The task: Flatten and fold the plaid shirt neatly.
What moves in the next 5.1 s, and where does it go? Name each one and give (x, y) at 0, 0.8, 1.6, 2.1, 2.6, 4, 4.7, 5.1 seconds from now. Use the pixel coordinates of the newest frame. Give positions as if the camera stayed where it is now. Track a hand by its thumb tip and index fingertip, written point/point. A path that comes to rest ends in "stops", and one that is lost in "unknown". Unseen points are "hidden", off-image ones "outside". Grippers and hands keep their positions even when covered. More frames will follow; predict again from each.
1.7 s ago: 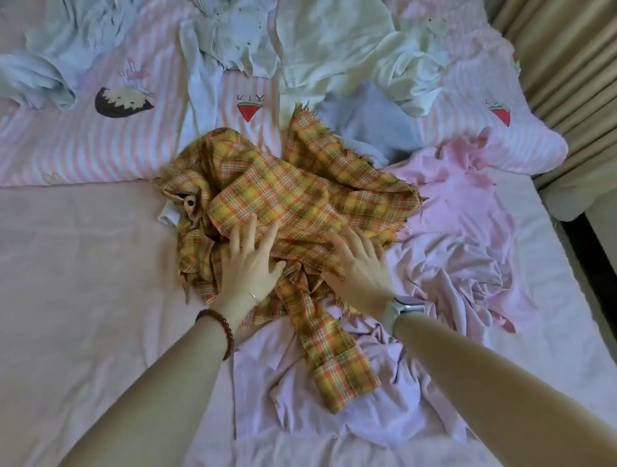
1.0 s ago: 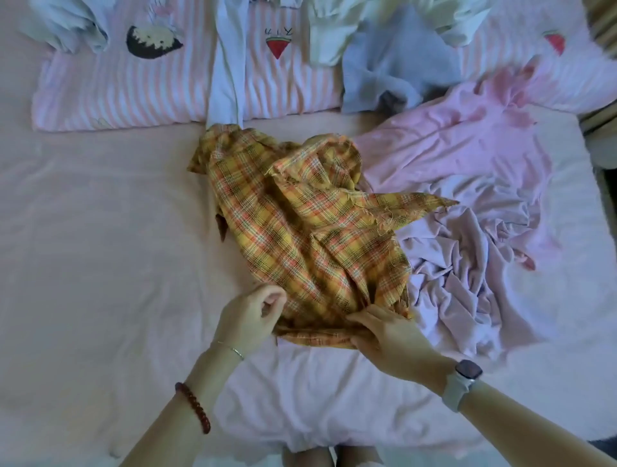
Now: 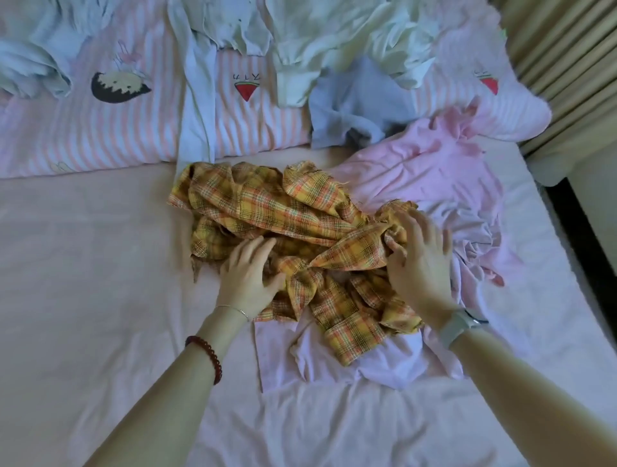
yellow plaid shirt: (308, 246) (324, 270) (340, 270) (354, 282) (366, 280) outside hidden hidden
left hand: (283, 271)/(271, 237) (305, 307)/(302, 286) (301, 294)/(294, 269) (358, 337)/(350, 336) (255, 354)/(256, 346) outside unknown
right hand: (402, 246)/(398, 213) (398, 271)/(381, 266) (409, 276)/(405, 268) (446, 258)/(429, 238) (289, 304)/(282, 287) outside unknown

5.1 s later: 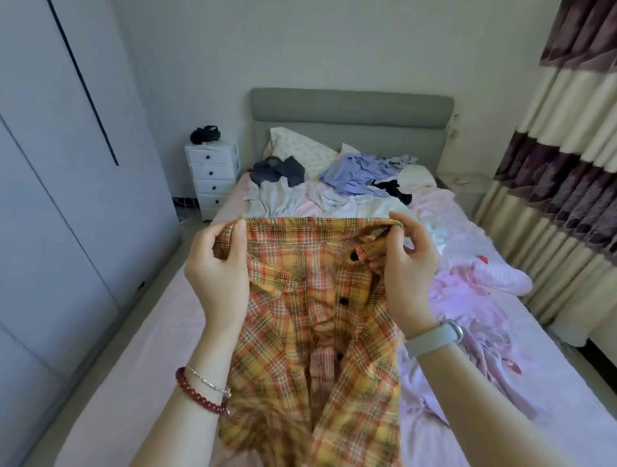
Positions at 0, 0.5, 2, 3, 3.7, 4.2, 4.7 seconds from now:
yellow plaid shirt: (313, 342) (266, 354) (296, 340) (324, 317) (282, 353) (293, 357) (303, 350)
left hand: (239, 221)/(235, 221) (261, 304)/(255, 299) (343, 352)/(340, 341) (371, 336)/(370, 328) unknown
right hand: (397, 226)/(388, 215) (307, 301)/(313, 293) (370, 388)/(366, 359) (444, 330)/(457, 326) (329, 433)/(330, 435) (400, 411)/(406, 418) (409, 398)/(406, 400)

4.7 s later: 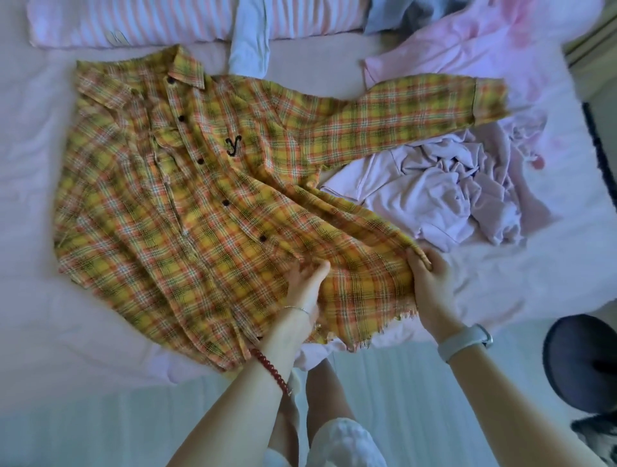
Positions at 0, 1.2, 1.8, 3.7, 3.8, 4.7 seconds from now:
yellow plaid shirt: (227, 207) (227, 219) (227, 218) (215, 224) (212, 227) (203, 236)
left hand: (334, 260)/(313, 260) (303, 322)/(271, 301) (295, 335)/(282, 333) unknown
right hand: (406, 247)/(403, 252) (415, 268)/(421, 265) (339, 317)/(322, 294) (221, 325)/(234, 311) (227, 323)/(235, 322) (290, 270)/(287, 280)

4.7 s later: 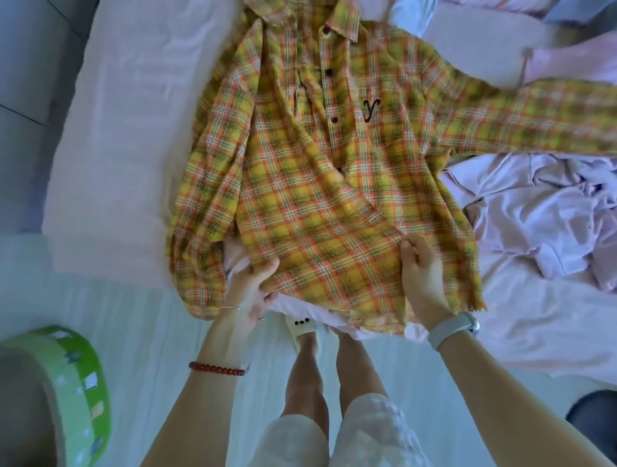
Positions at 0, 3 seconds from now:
yellow plaid shirt: (333, 178) (306, 137)
left hand: (279, 261)/(276, 257) (277, 38)/(281, 17)
right hand: (407, 239)/(397, 248) (333, 42)/(331, 32)

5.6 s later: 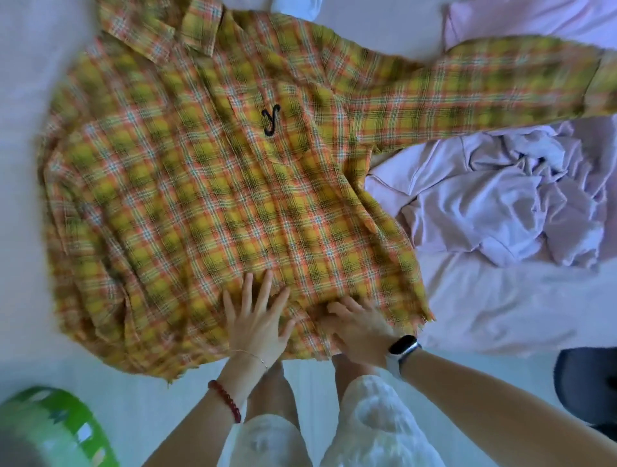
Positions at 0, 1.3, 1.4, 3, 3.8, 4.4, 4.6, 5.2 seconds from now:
yellow plaid shirt: (236, 193) (316, 121) (325, 111) (234, 199) (208, 191) (182, 186) (119, 185) (174, 187)
left hand: (291, 331)/(279, 304) (440, 50)/(432, 57) (447, 29)/(439, 39) (125, 193)/(132, 205) (55, 216)/(48, 221) outside outside (75, 201)/(82, 155)
right hand: (338, 345)/(325, 324) (596, 85)/(567, 115) (583, 95)/(562, 116) (182, 217)/(169, 191) (155, 210)/(155, 191) (83, 255)/(86, 245) (13, 225)/(20, 231) (95, 238)/(100, 252)

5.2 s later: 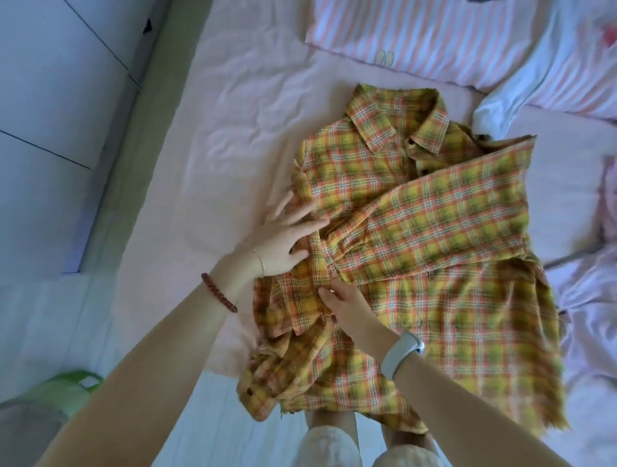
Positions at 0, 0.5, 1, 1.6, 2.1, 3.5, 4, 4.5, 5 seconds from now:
yellow plaid shirt: (405, 265) (418, 267) (413, 276) (416, 265) (416, 255) (407, 236) (421, 277) (436, 325) (438, 329)
left hand: (303, 249)/(322, 215) (302, 200)/(303, 202) (333, 175)/(331, 178) (359, 176)/(353, 179) (422, 263)/(414, 238) (354, 131)/(334, 122) unknown
right hand: (315, 285)/(316, 299) (351, 309)/(351, 310) (450, 283)/(446, 280) (530, 252)/(527, 255) (545, 262)/(542, 242) (443, 138)/(453, 131) unknown

